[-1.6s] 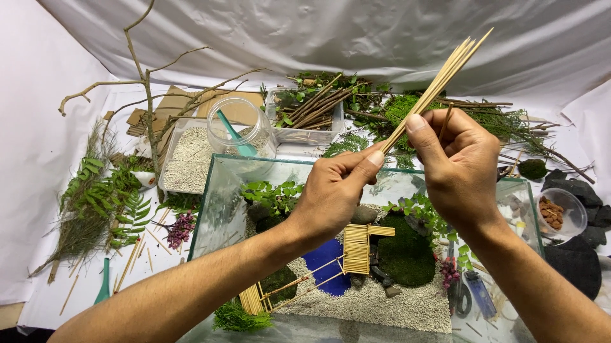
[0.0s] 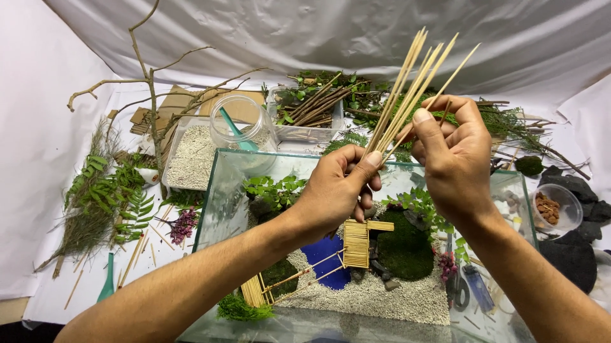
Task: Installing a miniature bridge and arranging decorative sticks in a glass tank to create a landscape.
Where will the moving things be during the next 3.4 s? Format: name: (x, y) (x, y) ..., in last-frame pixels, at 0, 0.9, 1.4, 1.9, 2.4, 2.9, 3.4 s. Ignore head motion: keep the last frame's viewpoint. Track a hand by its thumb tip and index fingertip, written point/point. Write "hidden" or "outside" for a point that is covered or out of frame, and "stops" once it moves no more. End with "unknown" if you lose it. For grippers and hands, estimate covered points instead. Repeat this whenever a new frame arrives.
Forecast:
bundle of bamboo skewers: (390, 124) (320, 110) (52, 257) (133, 254) (134, 272) stops
single long bamboo skewer: (430, 104) (508, 101) (514, 179) (519, 233) (447, 176) (421, 143) (395, 106)
short brown twig: (444, 114) hidden hidden hidden (487, 161) (474, 102) (461, 102)
left hand: (378, 156)/(378, 170) (295, 151)/(307, 171) (87, 262)/(97, 270) (143, 263)/(138, 262) (77, 224)/(80, 237) (397, 185)/(391, 175) (404, 127)/(407, 127)
right hand: (416, 114)/(422, 111) (583, 44)/(568, 53) unknown

